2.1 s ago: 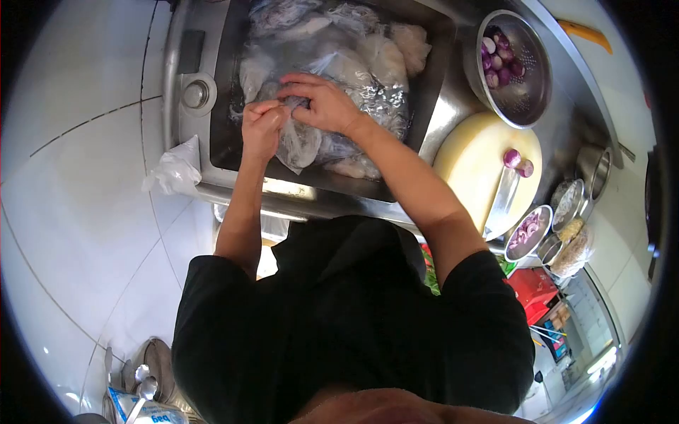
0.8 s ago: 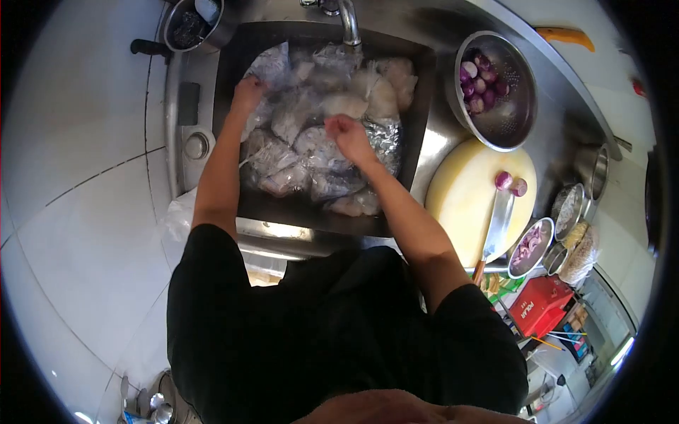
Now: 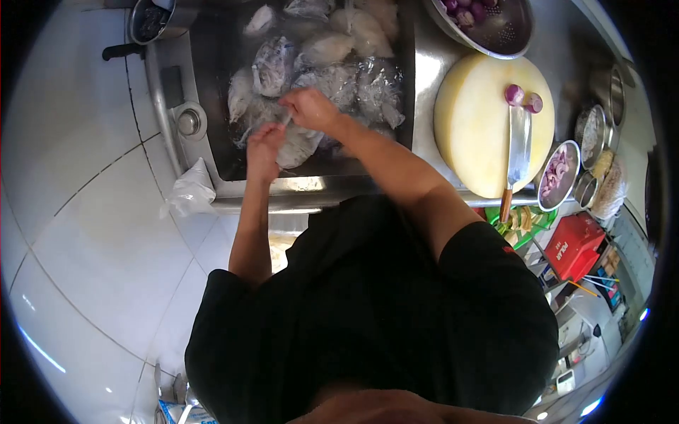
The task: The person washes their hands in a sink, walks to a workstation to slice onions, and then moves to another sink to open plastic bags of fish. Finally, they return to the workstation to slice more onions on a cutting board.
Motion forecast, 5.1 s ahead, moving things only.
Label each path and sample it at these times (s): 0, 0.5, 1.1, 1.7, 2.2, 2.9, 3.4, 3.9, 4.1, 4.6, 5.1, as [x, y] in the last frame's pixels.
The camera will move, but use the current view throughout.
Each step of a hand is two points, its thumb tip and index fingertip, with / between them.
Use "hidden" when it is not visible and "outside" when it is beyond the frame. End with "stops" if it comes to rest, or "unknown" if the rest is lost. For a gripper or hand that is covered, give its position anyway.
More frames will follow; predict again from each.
knotted clear bag of fish: [294, 143] [261, 122] stops
clear bag of pale fish: [327, 85] [327, 85] [314, 83] [320, 95] [324, 151] [319, 158] [305, 83] [299, 74] stops
clear bag of grey seafood: [379, 90] [379, 90] [379, 90] [379, 90] [379, 90] [379, 90] [379, 90] [377, 96] [369, 124] [344, 165] [345, 141]
left hand: [280, 123]/[281, 128] [297, 82]/[282, 67] [344, 91]/[342, 83] [309, 73]/[310, 77] [286, 106]/[290, 108] [273, 124]/[276, 123] [313, 84]/[307, 76] [368, 79]/[370, 92] [357, 80]/[356, 102] [310, 96]/[312, 130] [331, 77]/[326, 110]
right hand: [288, 109]/[279, 101] [344, 64]/[343, 57] [361, 112]/[359, 110] [326, 106]/[330, 78] [329, 140]/[322, 127] [318, 133]/[316, 129] [375, 88]/[370, 82] [403, 130]/[401, 123] [385, 130]/[383, 106] [351, 143]/[344, 122] [360, 102]/[352, 95]

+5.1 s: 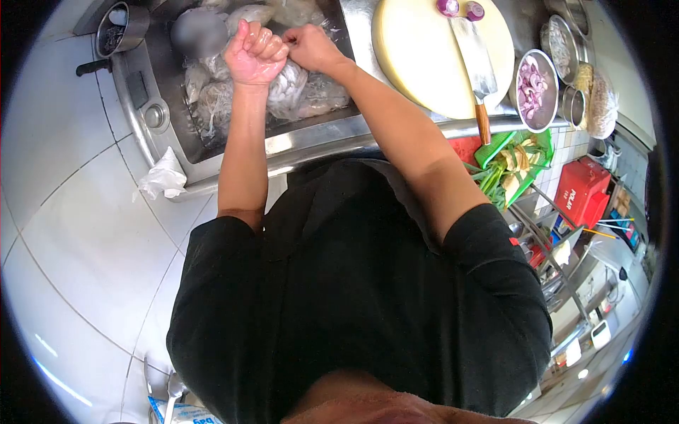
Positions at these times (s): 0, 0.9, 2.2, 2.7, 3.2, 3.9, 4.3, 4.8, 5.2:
cleaver with wooden handle: [475, 61] [475, 61] [475, 61] [475, 61] [475, 57] [501, 102] [491, 106] [481, 113] [467, 91]
peeled red onion: [448, 6] [448, 6] [448, 6] [448, 6] [448, 6] [448, 6] [468, 89] [467, 97] [469, 96]
clear bag of grey seafood: [286, 89] [309, 72] [275, 112] [283, 83] stops
left hand: [239, 20]/[243, 49] [288, 85]/[289, 79] [257, 98]/[251, 104] [269, 85]/[266, 95] [276, 90]/[275, 73] [444, 17]/outside [474, 97]/[472, 72] [468, 105]/[471, 91] [471, 105]/[474, 93]
right hand: [288, 46]/[281, 45] [304, 30]/[308, 32] [268, 73]/[265, 71] [303, 55]/[298, 52] [475, 113]/[480, 106] [512, 154]/[507, 140] [502, 147]/[502, 149] [496, 160]/[499, 163] [484, 134]/[486, 136]

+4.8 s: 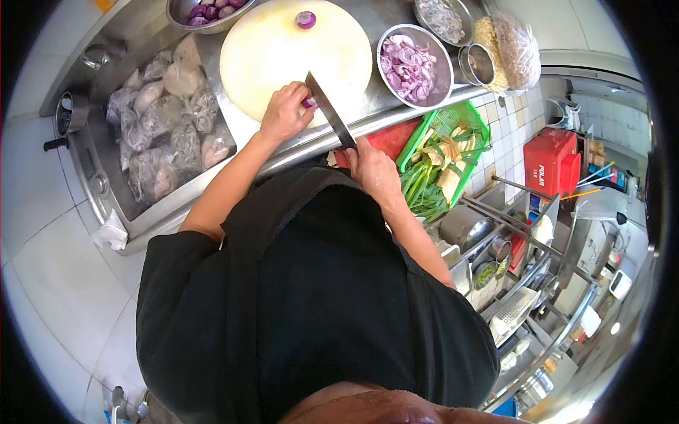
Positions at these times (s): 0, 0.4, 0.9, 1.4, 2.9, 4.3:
cleaver with wooden handle: [330, 111] [319, 98] [326, 99] [320, 100] [324, 99] [318, 106]
peeled red onion: [309, 102] [310, 101] [308, 100] [309, 101] [311, 100] [351, 68]
left hand: [311, 109]/[308, 95] [315, 108]/[311, 96] [305, 109]/[306, 97] [304, 108]/[304, 99] [311, 102]/[311, 96] [352, 64]/[349, 60]
right hand: [351, 150]/[361, 152] [338, 131]/[347, 132] [348, 134]/[357, 137] [342, 135]/[351, 136] stops

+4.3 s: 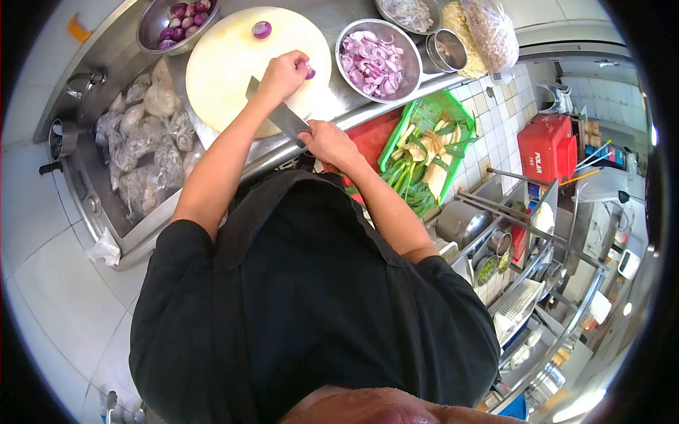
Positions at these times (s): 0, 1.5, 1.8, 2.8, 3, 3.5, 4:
cleaver with wooden handle: [280, 112] [275, 104] [276, 104] [271, 103] [274, 105] [279, 97] [293, 100]
peeled red onion: [307, 71] [272, 112] [270, 112] [270, 112] [269, 112] [268, 110] hidden
peeled red onion: [262, 30] [262, 30] [262, 30] [262, 30] [262, 30] [262, 30] [250, 42]
left hand: [306, 67]/[304, 63] [269, 117]/[266, 110] [271, 115]/[268, 107] [265, 113]/[265, 108] [264, 114]/[264, 109] [264, 107]/[264, 103] [257, 53]/[250, 37]

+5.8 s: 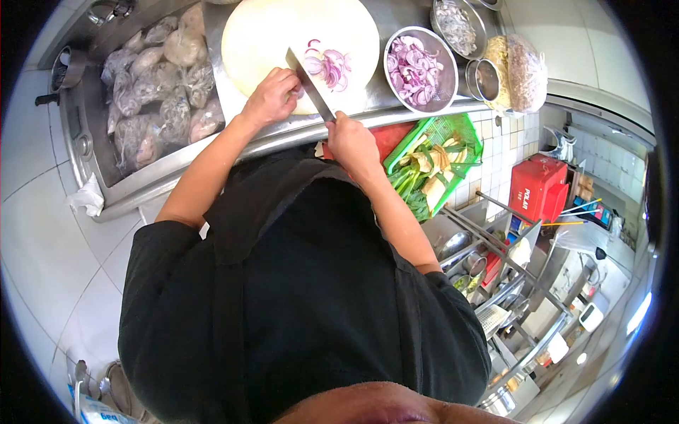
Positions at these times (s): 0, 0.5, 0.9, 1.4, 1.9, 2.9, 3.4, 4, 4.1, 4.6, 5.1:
cleaver with wooden handle: [310, 86] [306, 87] [309, 88] [316, 84] [310, 85] [303, 105] [326, 81] [313, 80] [309, 83] [307, 86] [319, 79]
peeled red onion: [297, 92] [295, 91] [293, 92] [301, 91] [301, 93] [318, 49] [300, 88] stops
left hand: [292, 98]/[294, 89] [292, 97]/[293, 89] [294, 94]/[293, 85] [298, 93]/[298, 86] [297, 91]/[299, 86] [320, 67]/[317, 59] [297, 86]/[294, 76] [295, 95]/[299, 88] [295, 95]/[299, 88] [296, 96]/[298, 86] [300, 93]/[300, 84]
right hand: [329, 124]/[338, 125] [328, 124]/[336, 123] [330, 119]/[340, 118] [333, 119]/[343, 120] [332, 122]/[341, 123] [321, 128]/[331, 129] [340, 114]/[349, 114] [330, 118]/[339, 119] [329, 119]/[338, 120] [326, 121]/[336, 123] [332, 114]/[342, 117]

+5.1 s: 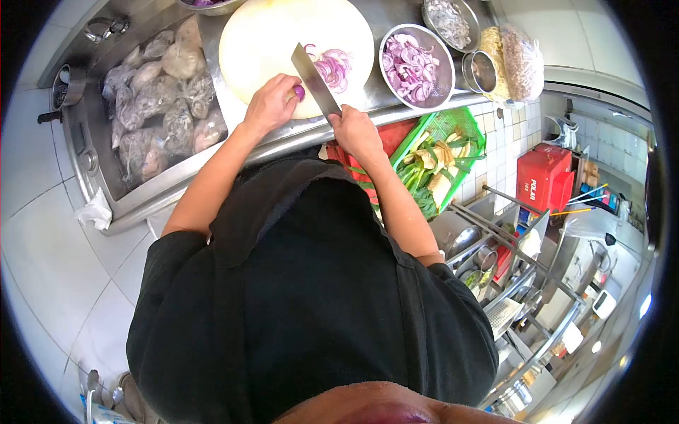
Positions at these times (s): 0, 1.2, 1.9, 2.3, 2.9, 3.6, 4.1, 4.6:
cleaver with wooden handle: [316, 83] [306, 88] [335, 87] [360, 99] [333, 103] [444, 119] [367, 85] [342, 96]
pile of red onion slices: [333, 70] [333, 70] [333, 70] [328, 68] [329, 58] [417, 67] hidden hidden
left hand: [299, 98]/[298, 88] [295, 98]/[297, 93] [325, 104]/[329, 81] [330, 75]/[330, 56] [339, 68]/[334, 47] [433, 74]/[434, 57] [318, 78]/[312, 57] [336, 67]/[326, 47]
right hand: [332, 116]/[342, 118] [329, 126]/[338, 126] [364, 116]/[370, 108] [401, 135]/[405, 130] [335, 120]/[336, 125] [428, 146]/[428, 147] [371, 122]/[370, 122] [347, 127]/[346, 126]

